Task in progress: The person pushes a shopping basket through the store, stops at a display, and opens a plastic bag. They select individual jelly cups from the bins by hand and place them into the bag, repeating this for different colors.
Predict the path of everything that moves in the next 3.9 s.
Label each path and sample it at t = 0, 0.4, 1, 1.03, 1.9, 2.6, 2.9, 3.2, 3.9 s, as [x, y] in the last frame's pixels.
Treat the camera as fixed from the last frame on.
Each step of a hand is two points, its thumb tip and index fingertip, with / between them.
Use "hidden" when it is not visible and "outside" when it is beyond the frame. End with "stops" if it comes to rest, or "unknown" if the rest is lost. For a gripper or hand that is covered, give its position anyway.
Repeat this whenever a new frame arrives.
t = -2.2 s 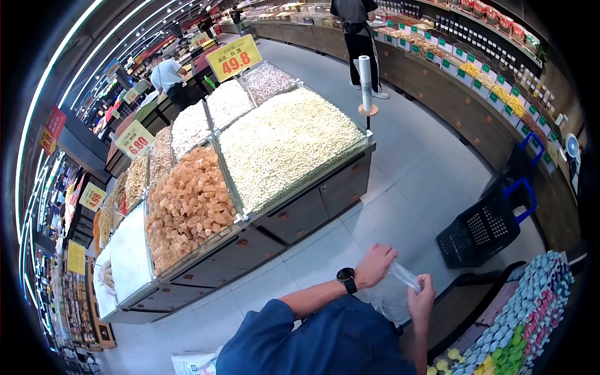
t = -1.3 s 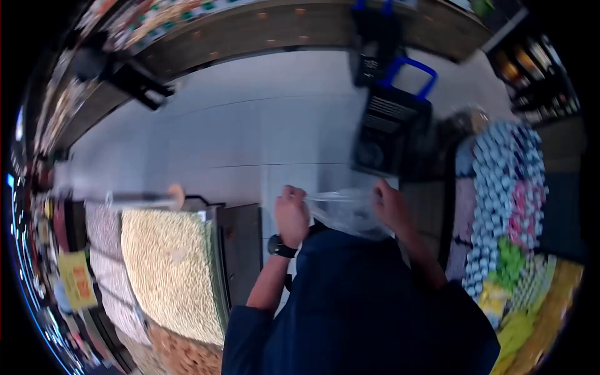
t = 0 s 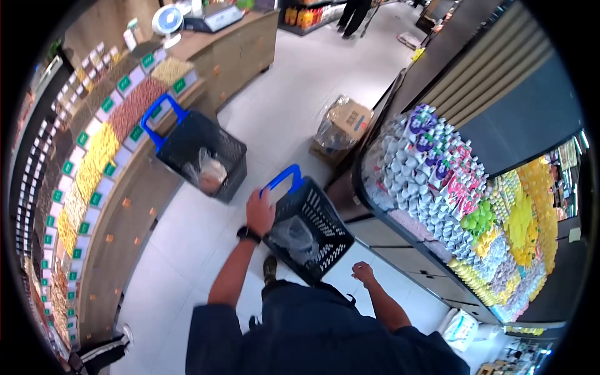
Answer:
black shopping basket with blue handle: [307, 230] [310, 232] [287, 216] [287, 214] [269, 202] [279, 186] [280, 163] [279, 150] [280, 121]
left hand: [274, 203]/[269, 189] [273, 188]/[270, 183] [239, 229]/[232, 227] [240, 232]/[233, 230] [272, 261]/[269, 255] [258, 214]/[257, 208] [267, 175]/[267, 166] [275, 154]/[272, 145] [275, 102]/[274, 97]
right hand: [352, 268]/[353, 267] [335, 314]/[335, 312] [328, 303]/[328, 302] [329, 305]/[329, 304] [327, 280]/[331, 274] [277, 220]/[281, 214] [285, 181]/[289, 175] [290, 156]/[293, 150] [289, 106]/[291, 102]

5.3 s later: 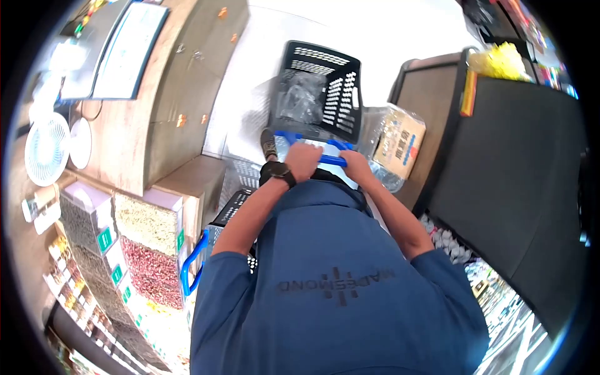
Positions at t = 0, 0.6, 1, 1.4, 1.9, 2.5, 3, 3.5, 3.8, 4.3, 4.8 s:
black shopping basket with blue handle: [317, 94] [286, 89] [290, 83] [308, 76] [339, 54] [346, 31] [351, 14] outside outside outside outside
left hand: [317, 157]/[316, 156] [310, 146]/[311, 144] [309, 147]/[310, 144] [308, 143]/[311, 140] [317, 108]/[319, 106] [324, 76]/[326, 74] [335, 50]/[339, 49] [359, 22]/[360, 18] [369, 6]/[373, 3] outside outside
right hand: [343, 162]/[342, 161] [334, 154]/[334, 150] [334, 155]/[336, 151] [337, 155]/[336, 149] [341, 123]/[342, 117] [346, 95]/[347, 91] [361, 72]/[360, 69] [377, 37]/[378, 37] [388, 21]/[389, 21] [400, 1]/[400, 2] outside

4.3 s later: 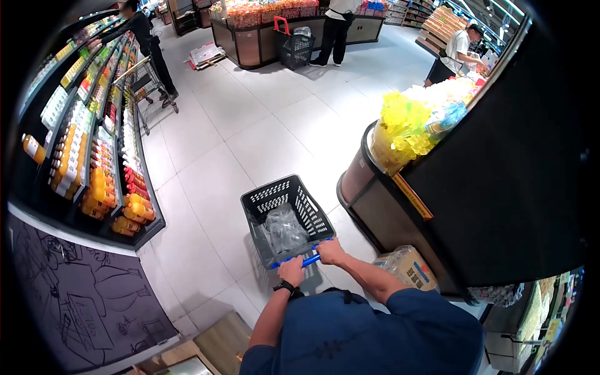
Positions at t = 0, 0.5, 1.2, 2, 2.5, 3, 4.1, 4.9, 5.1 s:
black shopping basket with blue handle: [287, 220] [271, 184] [256, 123] [245, 95] [256, 80] [269, 73] [283, 71] [301, 76] [298, 76]
left hand: [304, 268]/[301, 263] [286, 228]/[281, 223] [255, 155]/[254, 150] [231, 115]/[233, 111] [237, 95]/[236, 92] [242, 84]/[245, 80] [257, 77]/[258, 76] [264, 70]/[266, 70] [257, 73]/[261, 75]
right hand: [322, 257]/[321, 254] [308, 221]/[306, 222] [274, 151]/[275, 152] [251, 120]/[252, 121] [246, 104]/[248, 105] [247, 93]/[250, 92] [263, 84]/[264, 85] [260, 71]/[264, 75] [256, 74]/[259, 77]

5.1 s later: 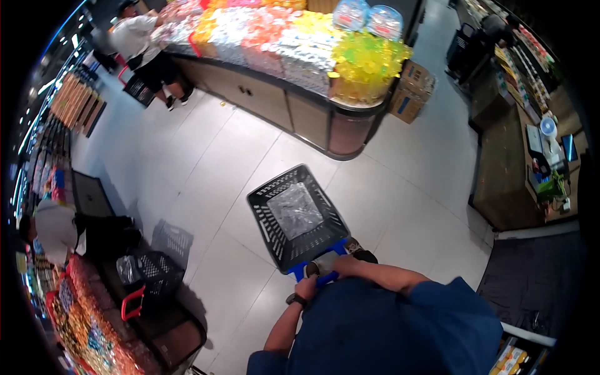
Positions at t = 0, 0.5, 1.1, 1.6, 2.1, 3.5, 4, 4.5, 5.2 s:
black shopping basket with blue handle: [297, 217] [271, 207] [219, 174] [174, 160] [149, 149] [106, 133] [99, 127] [95, 126] [93, 115]
left hand: [318, 287]/[315, 280] [311, 253]/[305, 250] [258, 197]/[247, 199] [195, 169]/[190, 174] [162, 153]/[160, 158] [109, 136]/[108, 139] [101, 132]/[100, 134] [96, 127]/[96, 129] [93, 121]/[92, 123]
right hand: [338, 281]/[339, 273] [317, 240]/[320, 237] [262, 182]/[263, 181] [206, 160]/[206, 157] [171, 142]/[172, 143] [117, 128]/[117, 129] [106, 125]/[107, 126] [102, 121]/[103, 121] [96, 115]/[97, 116]

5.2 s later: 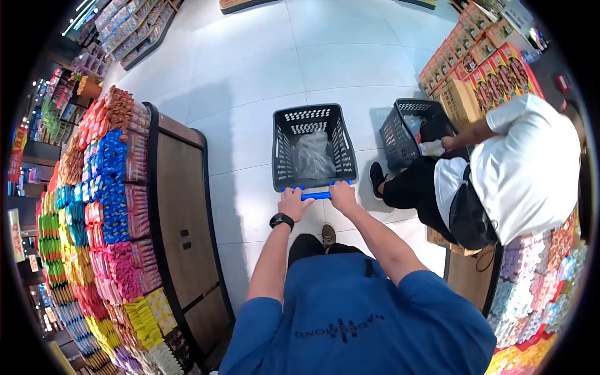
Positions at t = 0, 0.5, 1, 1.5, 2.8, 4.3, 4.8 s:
black shopping basket with blue handle: [313, 146] [307, 71] [312, 27] outside outside [485, 26] [502, 40]
left hand: [312, 201]/[301, 192] [301, 121]/[292, 117] [297, 54]/[292, 50] [313, 7]/[309, 4] outside [476, 19]/[474, 17] [494, 32]/[493, 31]
right hand: [334, 193]/[333, 192] [312, 126]/[318, 122] [303, 63]/[310, 63] [314, 13]/[320, 16] outside [474, 22]/[477, 25] [493, 35]/[495, 37]

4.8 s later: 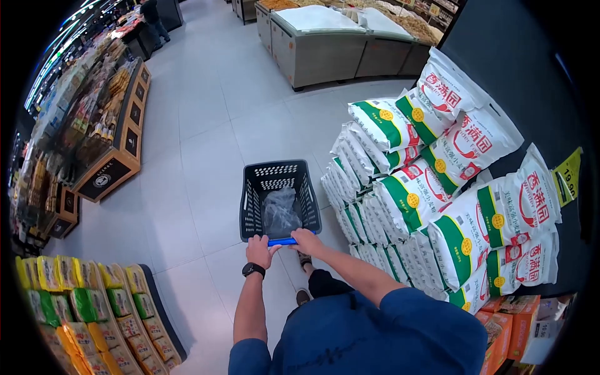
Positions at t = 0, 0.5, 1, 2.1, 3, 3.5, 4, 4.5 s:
black shopping basket with blue handle: [279, 200] [276, 136] [281, 86] [332, 45] [364, 36] [385, 38] [402, 41] [424, 48]
left hand: [281, 246]/[267, 241] [270, 170]/[260, 165] [279, 105]/[272, 103] [317, 49]/[313, 48] [351, 37]/[349, 36] [373, 38]/[371, 37] [393, 40]/[391, 40] [413, 45]/[411, 45]
right hand: [290, 248]/[295, 239] [280, 176]/[285, 171] [286, 115]/[292, 113] [321, 58]/[324, 59] [354, 41]/[357, 41] [375, 41]/[378, 41] [394, 44]/[397, 44] [414, 49]/[417, 49]

